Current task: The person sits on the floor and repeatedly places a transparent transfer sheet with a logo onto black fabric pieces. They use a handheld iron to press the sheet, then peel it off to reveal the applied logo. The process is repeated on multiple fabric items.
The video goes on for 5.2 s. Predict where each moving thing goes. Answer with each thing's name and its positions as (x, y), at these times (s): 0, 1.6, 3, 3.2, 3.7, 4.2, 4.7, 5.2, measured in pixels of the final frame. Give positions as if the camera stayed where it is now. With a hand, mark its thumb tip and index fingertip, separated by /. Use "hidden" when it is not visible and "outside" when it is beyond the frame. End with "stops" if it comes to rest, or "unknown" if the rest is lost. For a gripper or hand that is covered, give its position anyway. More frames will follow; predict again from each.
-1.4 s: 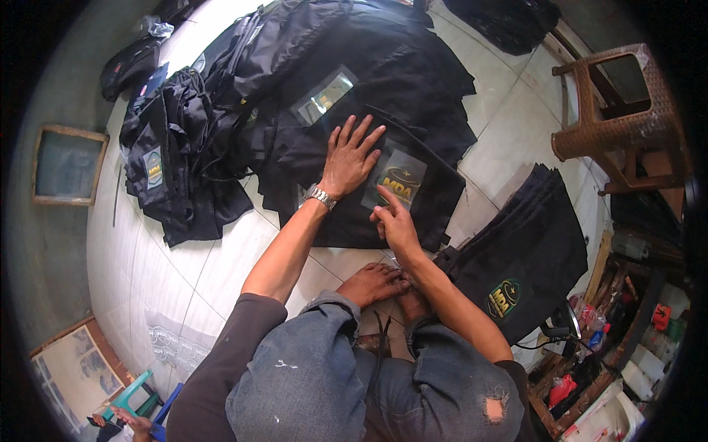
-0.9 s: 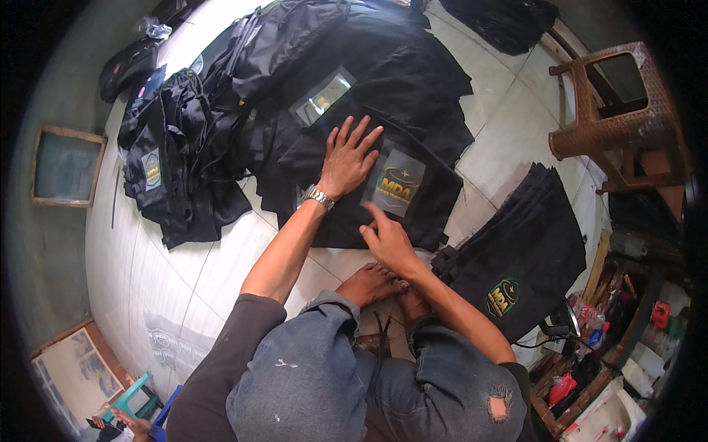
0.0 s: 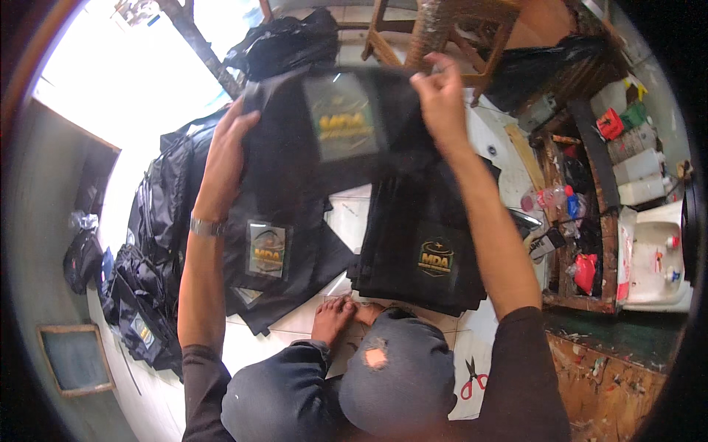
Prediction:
black fabric piece with logo: (335, 127) (279, 251) stops
left hand: (254, 130)/(252, 110) (296, 281)/(265, 267) (298, 279)/(266, 263) (298, 278)/(266, 263) (298, 279)/(267, 263) (299, 277)/(267, 262) (285, 278)/(267, 263) (282, 281)/(266, 262)
right hand: (412, 81)/(427, 62) (297, 234)/(305, 233) (265, 235)/(285, 238) (270, 232)/(292, 235) (286, 223)/(314, 236) (298, 232)/(315, 259) (305, 247)/(308, 275) (302, 269)/(301, 276)

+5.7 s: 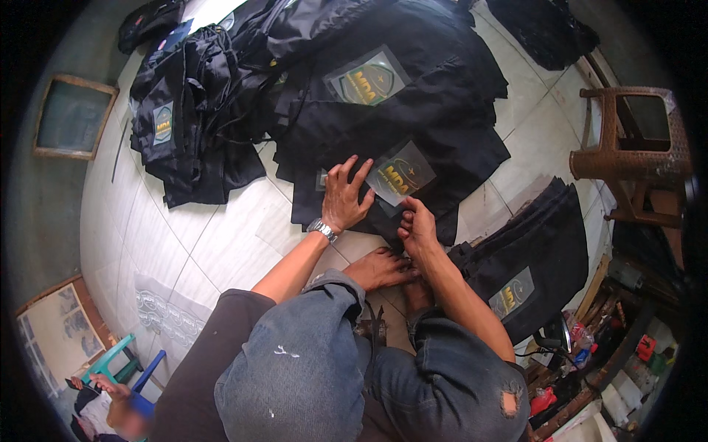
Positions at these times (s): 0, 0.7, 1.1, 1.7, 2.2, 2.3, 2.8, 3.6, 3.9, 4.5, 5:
black fabric piece with logo: (416, 161) (416, 161) (416, 161) (416, 161) (416, 161) (416, 161) (416, 161) (416, 161) (416, 161) (424, 166) (513, 143)
transparent transfer sheet: (399, 173) (399, 172) (399, 174) (400, 175) (400, 174) (401, 175) (403, 169) (415, 167) (433, 165) hidden hidden
left hand: (370, 191)/(370, 161) (370, 190)/(370, 161) (370, 191)/(370, 161) (372, 192)/(370, 160) (370, 194)/(370, 161) (371, 194)/(369, 161) (375, 192)/(360, 156) (377, 193)/(359, 166) (377, 193)/(359, 165) (371, 176)/(355, 153) (447, 83)/(448, 70)
right hand: (408, 198)/(402, 202) (405, 195)/(409, 196) (406, 187)/(405, 192) (407, 180)/(399, 189) (400, 187)/(394, 195) (396, 191)/(390, 195) (404, 186)/(393, 189) (435, 178)/(422, 176) (450, 174)/(443, 178) (482, 178)/(479, 183) (582, 144)/(584, 143)

